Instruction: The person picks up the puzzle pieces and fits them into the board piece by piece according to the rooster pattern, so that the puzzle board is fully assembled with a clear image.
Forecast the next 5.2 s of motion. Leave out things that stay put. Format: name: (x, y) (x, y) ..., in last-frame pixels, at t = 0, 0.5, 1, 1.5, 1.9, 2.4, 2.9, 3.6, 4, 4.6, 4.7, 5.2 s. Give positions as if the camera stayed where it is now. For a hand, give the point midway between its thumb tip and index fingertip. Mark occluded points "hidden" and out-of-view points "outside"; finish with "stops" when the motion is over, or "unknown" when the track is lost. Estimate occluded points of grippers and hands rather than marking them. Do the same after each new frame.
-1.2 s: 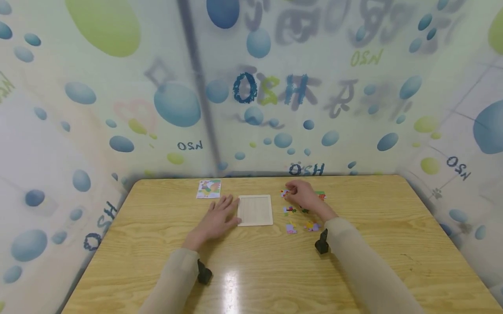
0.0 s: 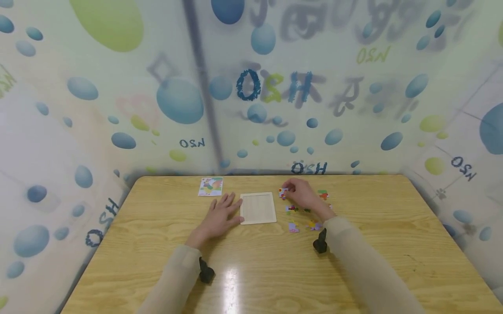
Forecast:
puzzle piece with red sun and rooster head: (283, 193) (262, 197) (249, 201) stops
right hand: (279, 191) (259, 194) (246, 198) (244, 199) (244, 198) (243, 201) (243, 202) (279, 186) (298, 187) (298, 191) stops

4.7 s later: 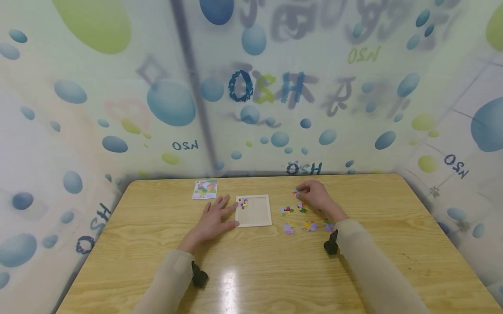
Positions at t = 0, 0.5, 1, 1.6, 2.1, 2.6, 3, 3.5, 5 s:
blue and green sky puzzle piece: (298, 193) (296, 192) (296, 192) (283, 191) (265, 198) (251, 202) stops
right hand: (293, 192) (290, 192) (291, 192) (279, 188) (263, 195) (248, 201) (247, 200) (246, 199) (245, 203)

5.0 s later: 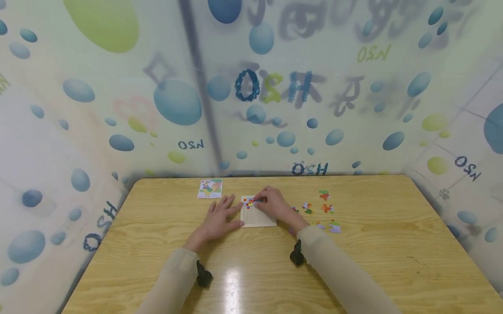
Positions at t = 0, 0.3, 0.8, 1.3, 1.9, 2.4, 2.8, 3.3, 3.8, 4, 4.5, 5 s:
green and red corner puzzle piece: hidden hidden hidden (324, 193) (325, 193) (313, 193) (292, 193) (270, 199) (266, 201) stops
right hand: (250, 203) (256, 196) (304, 187) (320, 190) (320, 194) (308, 192) (288, 191) (267, 197) (264, 199) stops

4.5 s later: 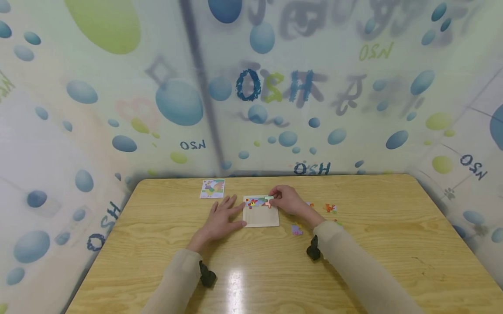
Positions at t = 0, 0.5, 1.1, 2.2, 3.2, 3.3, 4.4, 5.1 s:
puzzle piece with blue and dark red rooster chest: hidden hidden hidden (293, 211) (294, 210) (294, 210) (273, 208) (256, 209)
right hand: (266, 199) (265, 199) (265, 201) (291, 207) (293, 211) (293, 211) (273, 207) (255, 208)

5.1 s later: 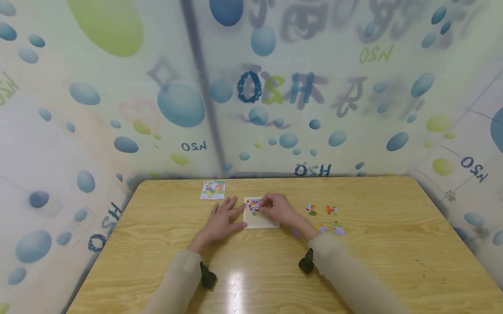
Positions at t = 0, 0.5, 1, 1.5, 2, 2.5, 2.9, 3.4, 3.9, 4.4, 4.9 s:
puzzle piece with green rooster wing: (311, 209) (311, 209) (311, 209) (311, 209) (311, 209) (311, 209) (311, 209) (311, 209) (311, 208) (301, 205) (262, 208)
right hand: (255, 209) (252, 209) (249, 209) (249, 210) (249, 209) (249, 209) (251, 207) (301, 204) (306, 210) (297, 204) (261, 205)

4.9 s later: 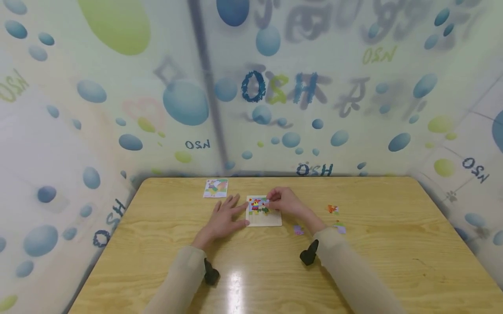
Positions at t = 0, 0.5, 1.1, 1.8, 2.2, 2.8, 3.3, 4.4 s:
right hand: (263, 203) (260, 204) (258, 205) (258, 206) (257, 206) (258, 205) (284, 200) (326, 208)

